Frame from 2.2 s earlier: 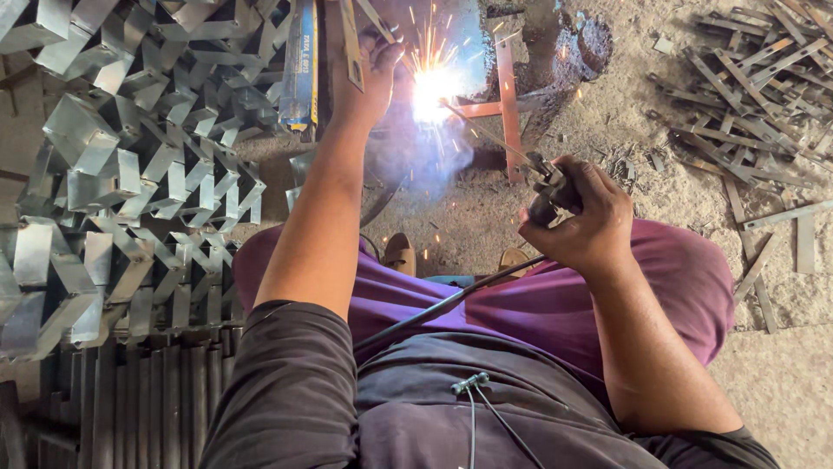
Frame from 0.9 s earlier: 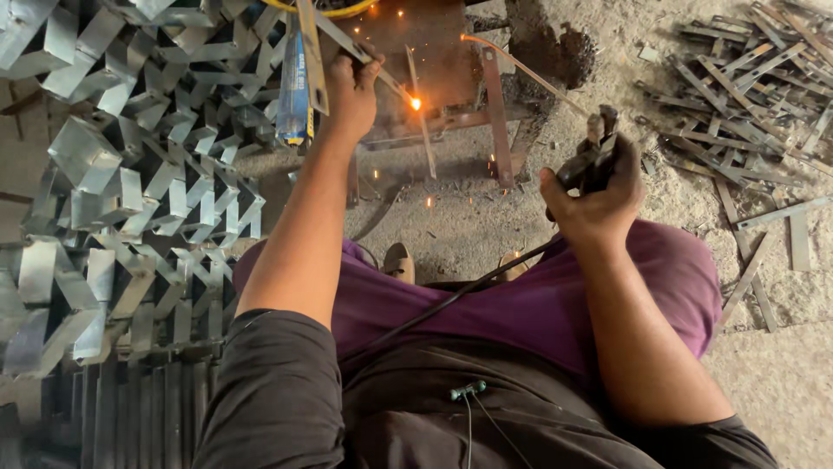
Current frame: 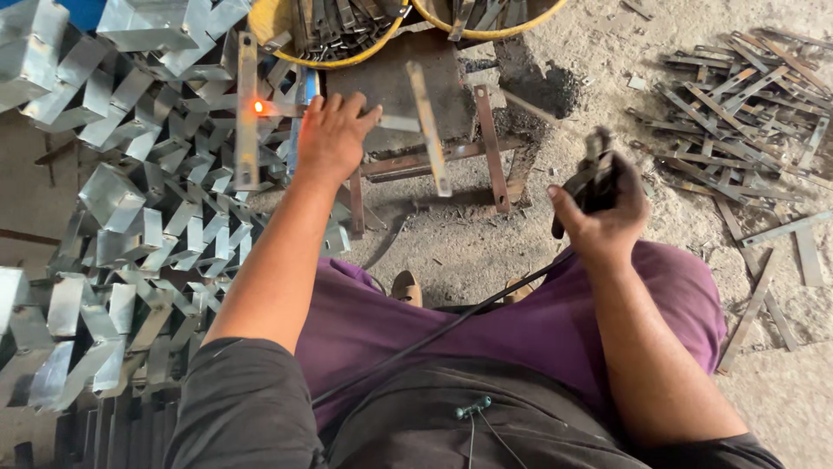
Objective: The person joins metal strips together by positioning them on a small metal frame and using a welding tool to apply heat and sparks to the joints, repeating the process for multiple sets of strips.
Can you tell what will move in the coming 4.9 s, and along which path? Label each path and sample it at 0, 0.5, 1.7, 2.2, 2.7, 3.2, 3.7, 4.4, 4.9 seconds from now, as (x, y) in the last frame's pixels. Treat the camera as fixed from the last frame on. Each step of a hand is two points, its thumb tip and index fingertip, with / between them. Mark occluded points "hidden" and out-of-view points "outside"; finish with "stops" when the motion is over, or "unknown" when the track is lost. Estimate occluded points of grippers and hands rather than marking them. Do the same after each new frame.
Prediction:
black welding electrode holder: (588, 185) (521, 198) (501, 193) (498, 194) (500, 193) (496, 194) (579, 164) (749, 338) (769, 329)
H-shaped welded strip assembly: (336, 115) (357, 100) (367, 88) (365, 91) (367, 89) (368, 89) (370, 99) (477, 130) (776, 101)
left hand: (356, 122)/(377, 113) (384, 112)/(381, 117) (399, 97)/(395, 100) (398, 99)/(393, 98) (397, 99)/(395, 95) (396, 98)/(395, 91) (397, 102)/(396, 92) (491, 174)/(508, 171) (549, 189)/(553, 165)
right hand: (555, 187)/(590, 161) (501, 218)/(524, 176) (496, 217)/(516, 178) (497, 221)/(513, 181) (495, 217)/(507, 179) (496, 220)/(509, 177) (573, 163)/(601, 149) (723, 327)/(675, 320) (786, 320)/(776, 330)

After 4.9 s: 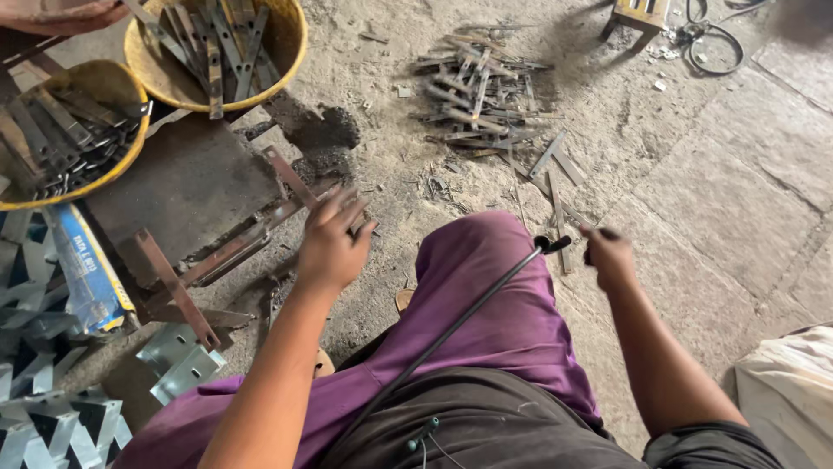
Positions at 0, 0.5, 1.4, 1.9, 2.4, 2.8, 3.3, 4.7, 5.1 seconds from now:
gray flat metal strip: hidden hidden hidden (118, 116) (111, 112) (290, 185) (261, 227) (222, 259) (230, 269)
rust-stained flat metal strip: hidden hidden hidden (113, 113) (104, 108) (293, 184) (323, 220) (339, 225) (352, 172)
left hand: (375, 222)/(368, 202) (331, 253)/(319, 235) (384, 276)/(379, 247) (377, 272)/(372, 249) (366, 262)/(362, 240) (309, 233)/(326, 231) (292, 262)/(282, 257) (260, 281)/(226, 284) (200, 289)/(180, 301)
right hand: (582, 227)/(582, 237) (398, 116)/(398, 116) (150, 151)/(144, 133) (148, 130)/(135, 110) (138, 116)/(117, 86) (336, 232)/(339, 202) (367, 253)/(354, 247) (369, 251)/(361, 233) (373, 195)/(366, 182)

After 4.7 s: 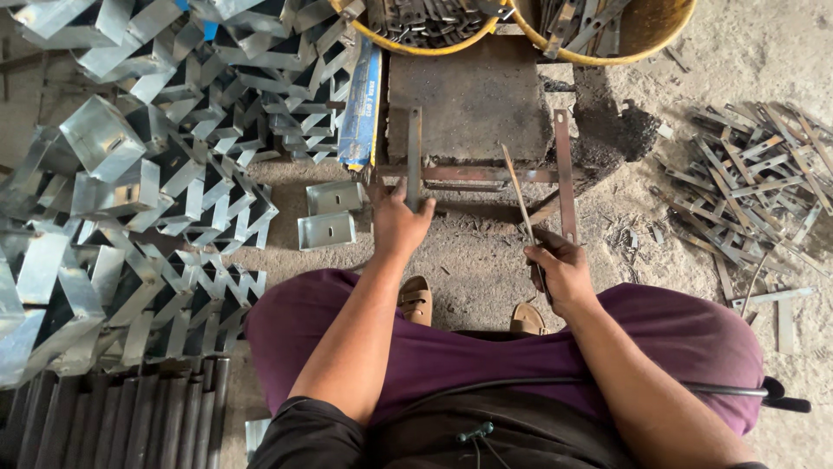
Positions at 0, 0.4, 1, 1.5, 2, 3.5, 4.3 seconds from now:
gray flat metal strip: (415, 159) (414, 171) (412, 173) (414, 174) (418, 173) (403, 173) (403, 173)
rust-stained flat metal strip: (522, 208) (584, 182) (583, 182) (580, 187) (578, 179) (560, 170) (567, 180)
left hand: (429, 200)/(402, 180) (386, 169)/(361, 164) (424, 240)/(391, 236) (425, 248)/(398, 245) (436, 240)/(391, 239) (396, 201)/(376, 205) (380, 182)/(358, 193)
right hand: (530, 249)/(530, 229) (586, 214)/(585, 197) (575, 211)/(586, 198) (573, 215)/(582, 203) (566, 215)/(576, 202) (550, 210)/(560, 191) (547, 244)/(571, 266)

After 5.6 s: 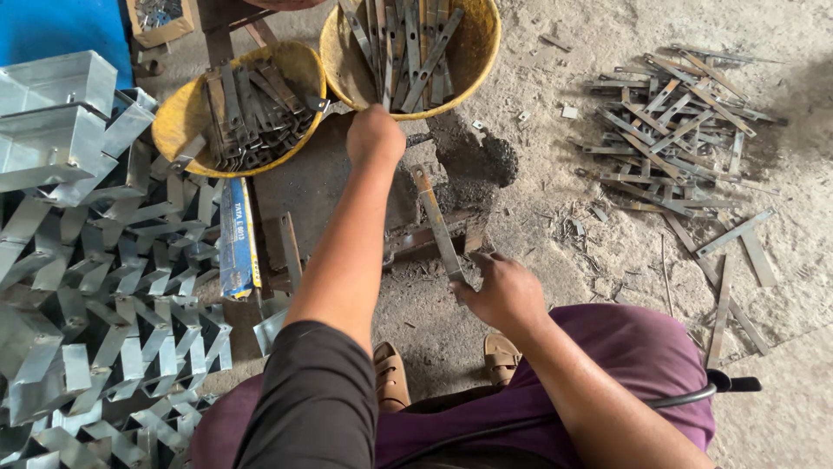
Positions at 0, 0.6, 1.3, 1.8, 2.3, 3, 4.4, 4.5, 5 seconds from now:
flat metal strip with central holes: (388, 72) (382, 224) (368, 254) (372, 250) (377, 252) (376, 252) (369, 257) (365, 252) (374, 241)
left hand: (386, 122)/(382, 121) (394, 278)/(400, 261) (366, 266)/(363, 247) (369, 263)/(366, 247) (377, 263)/(375, 243) (334, 272)/(331, 230) (373, 294)/(360, 244) (380, 293)/(369, 246) (395, 287)/(380, 240)
right hand: (452, 286)/(474, 258) (459, 269)/(471, 250) (471, 260)/(480, 248) (473, 261)/(483, 247) (485, 260)/(487, 243) (430, 248)/(408, 204) (635, 235)/(683, 208) (709, 270)/(754, 262) (768, 296)/(737, 292)

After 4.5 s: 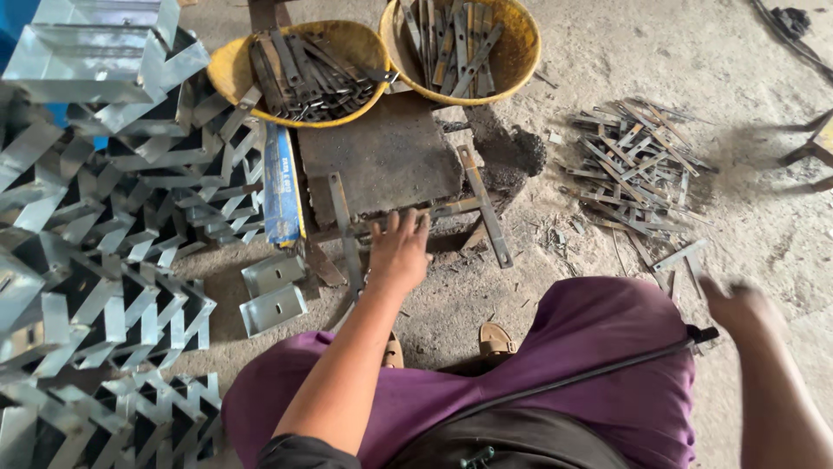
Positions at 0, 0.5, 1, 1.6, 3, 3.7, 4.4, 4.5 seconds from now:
black welding electrode holder: (703, 335) (730, 356) (769, 267) (685, 275) (676, 267) (675, 265) (668, 266) (667, 266)
flat metal strip with central holes: (420, 215) (426, 209) (420, 205) stops
left hand: (428, 257)/(426, 210) (436, 256)/(431, 209) (433, 250)/(423, 203) (436, 245)/(422, 202) (434, 239)/(418, 198) stops
right hand: (700, 275)/(728, 276) (736, 305)/(710, 302) (655, 237)/(675, 226) (586, 280)/(641, 244) (582, 279)/(635, 235) (584, 277)/(634, 234) (582, 280)/(627, 234) (582, 279)/(627, 234)

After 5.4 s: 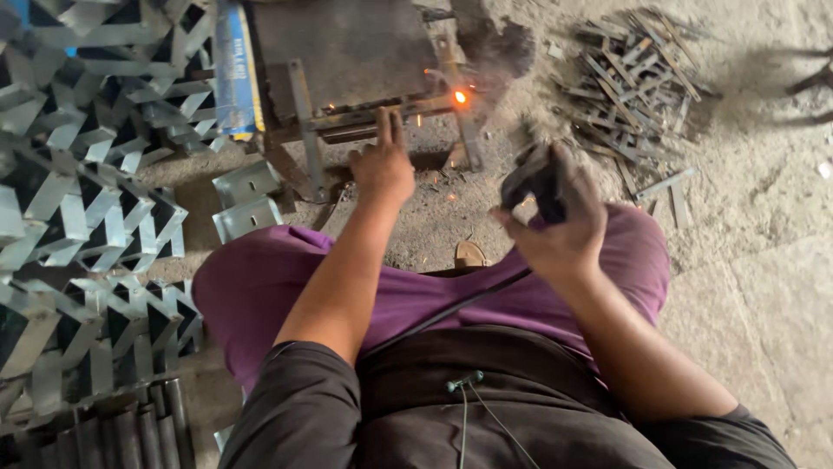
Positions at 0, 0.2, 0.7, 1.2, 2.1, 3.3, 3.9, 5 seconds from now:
black welding electrode holder: (538, 185) (388, 250) (313, 246) (304, 240) (326, 230) (313, 233) stops
flat metal strip with central holes: (384, 112) (394, 110) (397, 108) (399, 108) (397, 105) (404, 96) stops
left hand: (397, 158)/(391, 110) (404, 156)/(397, 107) (414, 149)/(403, 107) (417, 147)/(405, 105) (414, 150)/(405, 104) (423, 135)/(412, 91) stops
right hand: (496, 210)/(532, 167) (403, 272)/(386, 229) (333, 269)/(294, 237) (323, 261)/(285, 228) (340, 249)/(312, 216) (331, 253)/(297, 222) stops

